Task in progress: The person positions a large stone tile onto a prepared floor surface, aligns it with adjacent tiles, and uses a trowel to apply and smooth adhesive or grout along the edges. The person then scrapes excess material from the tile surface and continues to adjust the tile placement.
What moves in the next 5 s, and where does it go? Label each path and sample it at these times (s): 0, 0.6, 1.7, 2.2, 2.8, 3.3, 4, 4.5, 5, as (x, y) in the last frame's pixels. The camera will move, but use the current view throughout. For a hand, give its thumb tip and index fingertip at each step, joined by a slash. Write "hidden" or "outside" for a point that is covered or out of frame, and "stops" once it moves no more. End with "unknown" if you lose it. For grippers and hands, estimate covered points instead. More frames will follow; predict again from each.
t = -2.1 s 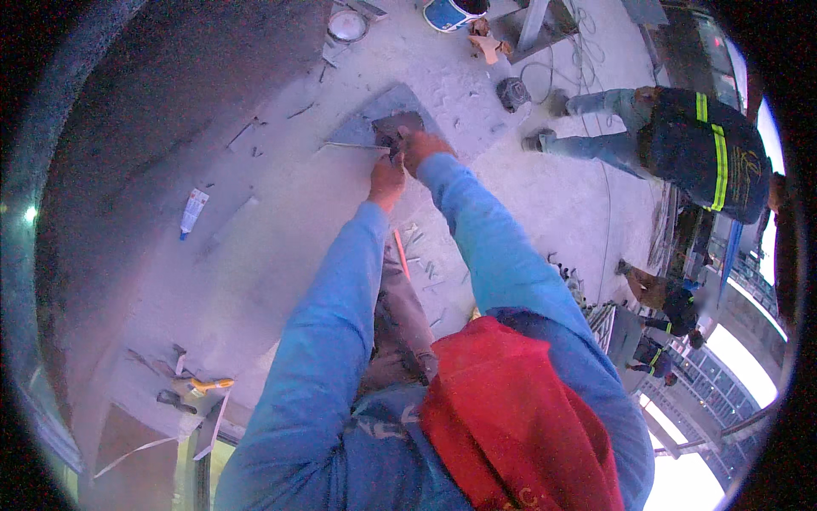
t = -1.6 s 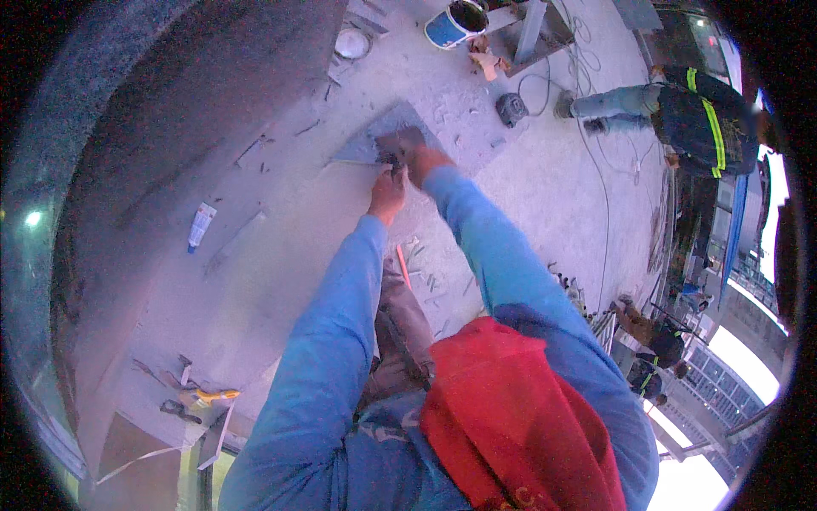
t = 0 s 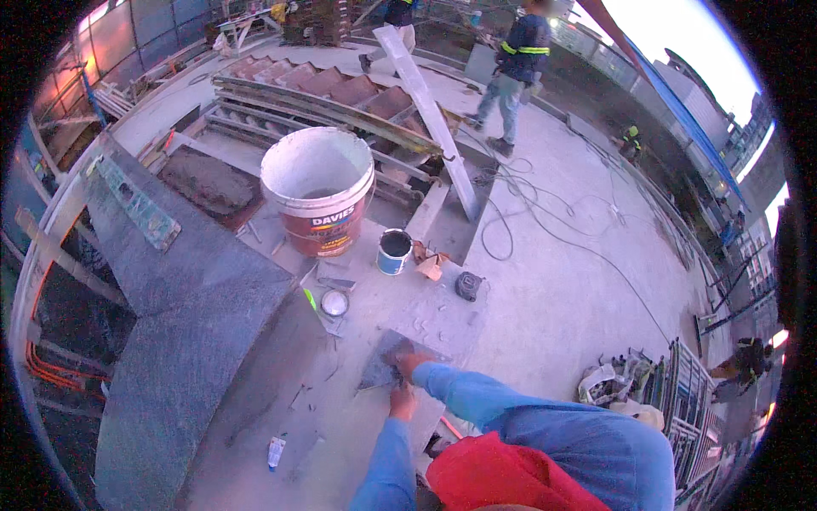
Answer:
wide-blade metal scraper: (398, 354) (407, 363) (447, 364) (413, 369) (412, 374) (403, 361) stops
narrow putty knife: hidden hidden (377, 389) (402, 369) (405, 358) (409, 376) (409, 374) (403, 349) (402, 376)
left hand: (413, 392)/(410, 382) (415, 384)/(406, 378) (385, 400)/(375, 398) (411, 383)/(414, 381) (422, 378)/(418, 374) (424, 376)/(419, 373) (415, 371)/(415, 371) stops
right hand: (406, 374)/(403, 363) (412, 374)/(409, 364) (451, 385)/(444, 366) (417, 384)/(412, 371) (411, 381)/(413, 373) (407, 380)/(407, 370) (405, 373)/(410, 365) stops

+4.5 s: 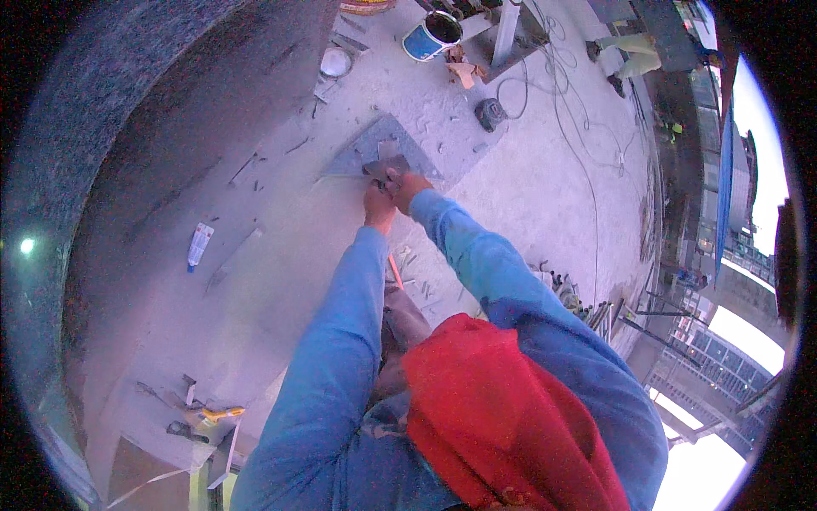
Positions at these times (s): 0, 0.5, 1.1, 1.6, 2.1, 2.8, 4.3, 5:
wide-blade metal scraper: (388, 170) (379, 169) (378, 152) (380, 162) (381, 156) (382, 173) stops
narrow putty knife: (387, 153) (377, 183) (379, 180) (380, 178) (380, 177) hidden (388, 151) (389, 149)

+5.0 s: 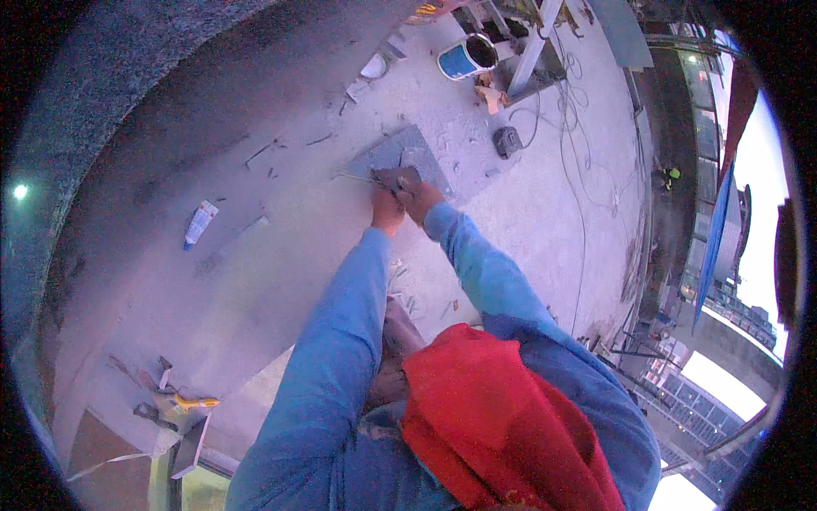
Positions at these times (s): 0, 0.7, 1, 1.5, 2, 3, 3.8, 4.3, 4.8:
wide-blade metal scraper: (397, 180) (400, 177) (388, 182) (392, 181) (405, 181) (401, 174) (466, 228) (593, 228) (573, 308)
narrow putty knife: (405, 160) (404, 162) (404, 162) (403, 164) (408, 164) (404, 159) (380, 225) (555, 246) (575, 258)
left hand: (400, 194)/(399, 186) (401, 194)/(400, 185) (400, 195)/(397, 184) (402, 194)/(399, 184) (400, 193)/(398, 183) (400, 196)/(394, 189) (392, 233)/(382, 226) (550, 257)/(543, 233) (536, 293)/(547, 268)
right hand: (397, 182)/(402, 175) (400, 185)/(400, 175) (384, 177)/(386, 169) (391, 192)/(392, 178) (399, 178)/(404, 168) (398, 177)/(398, 171) (458, 240)/(459, 218) (586, 250)/(579, 231) (561, 333)/(575, 303)

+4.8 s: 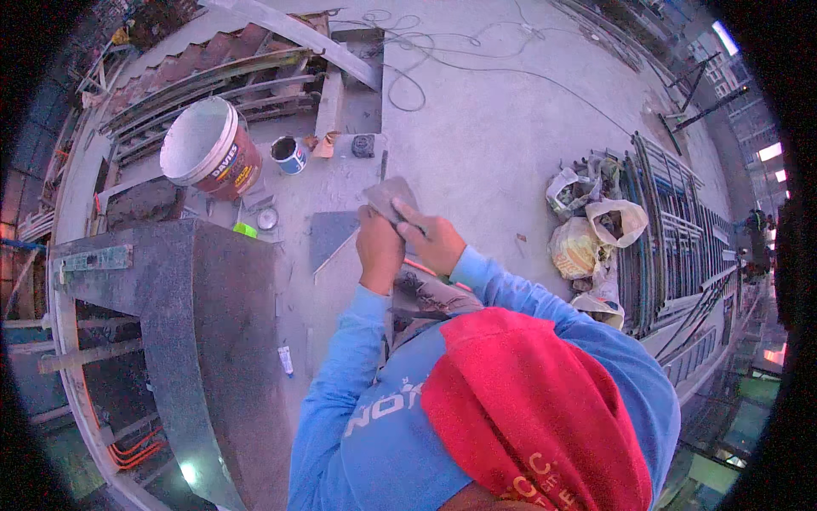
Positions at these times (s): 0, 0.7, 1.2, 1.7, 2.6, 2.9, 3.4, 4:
wide-blade metal scraper: (394, 203) (434, 180) (495, 129) (464, 161) (411, 230) (423, 223) (393, 248) (334, 302)
narrow putty knife: (383, 175) (423, 153) (430, 159) (451, 195) (469, 210) (451, 220) (451, 190) (381, 209)
left hand: (388, 219)/(379, 201) (430, 190)/(417, 176) (439, 181)/(415, 169) (462, 189)/(475, 194) (414, 233)/(429, 237) (420, 239)/(438, 239) (411, 254)/(408, 257) (351, 306)/(356, 309)
right hand: (405, 221)/(400, 196) (447, 204)/(435, 182) (502, 145)/(493, 138) (475, 189)/(466, 161) (479, 219)/(477, 211) (457, 230)/(451, 224) (454, 203)/(455, 212) (386, 211)/(389, 208)

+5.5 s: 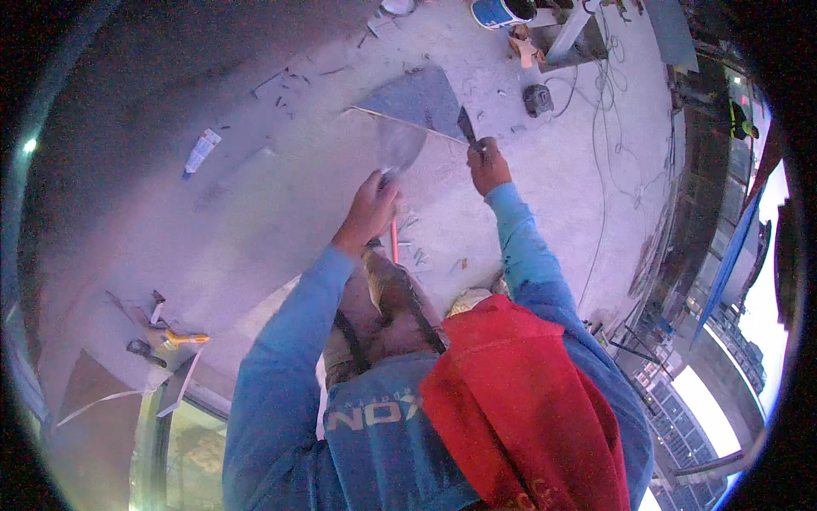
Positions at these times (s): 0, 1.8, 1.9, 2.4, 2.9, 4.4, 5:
wide-blade metal scraper: (398, 151) (404, 126) (407, 120) (414, 120) (408, 114) (413, 119) (407, 122)
narrow putty knife: (468, 132) hidden hidden (424, 118) (435, 127) (424, 96) (410, 85)
left hand: (394, 182)/(393, 185) (424, 149)/(418, 136) (428, 141)/(421, 128) (425, 133)/(418, 141) (423, 131)/(424, 141) (424, 138)/(420, 132) (419, 138)/(422, 143)
right hand: (472, 151)/(476, 143) (414, 112)/(418, 108) (414, 117)/(417, 110) (439, 131)/(440, 127) (440, 128)/(441, 125) (434, 121)/(436, 116) (419, 113)/(419, 103)

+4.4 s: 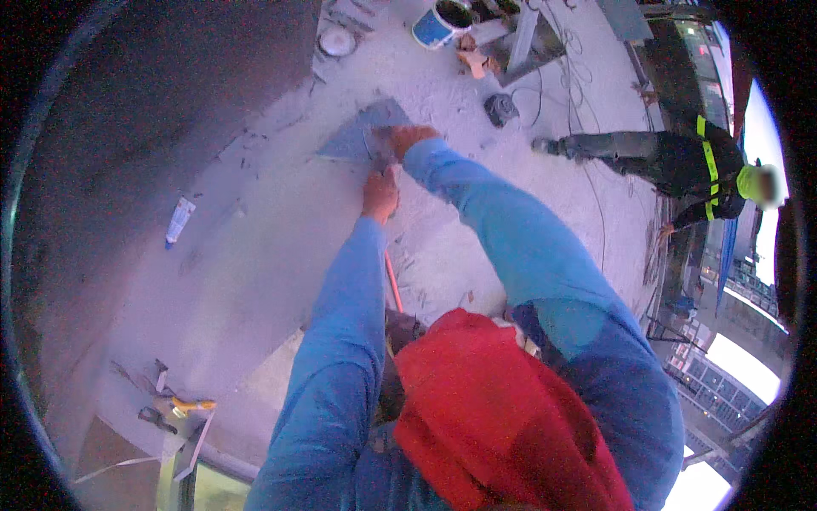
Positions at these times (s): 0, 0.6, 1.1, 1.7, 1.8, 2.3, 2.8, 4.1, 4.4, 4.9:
wide-blade metal scraper: (380, 158) (375, 162) (373, 136) (372, 126) (367, 120) (385, 142) (378, 157) (361, 162) stops
narrow putty knife: (386, 133) (369, 124) (383, 113) (396, 127) (407, 118) (451, 121) (392, 156) (390, 147) (401, 151) (373, 131)
left hand: (396, 175)/(391, 171) (390, 176)/(395, 181) (394, 144)/(388, 152) (391, 138)/(381, 140) (387, 143)/(384, 153) (387, 172)/(369, 173) (390, 179)/(381, 180) (368, 206)/(364, 188) (369, 205)/(366, 187) (371, 210)/(369, 182)
right hand: (400, 155)/(402, 150) (383, 151)/(383, 141) (401, 134)/(397, 125) (413, 134)/(416, 134) (418, 138)/(421, 137) (449, 139)/(446, 123) (396, 161)/(383, 145) (402, 171)/(395, 150) (405, 159)/(403, 137) (380, 160)/(377, 147)

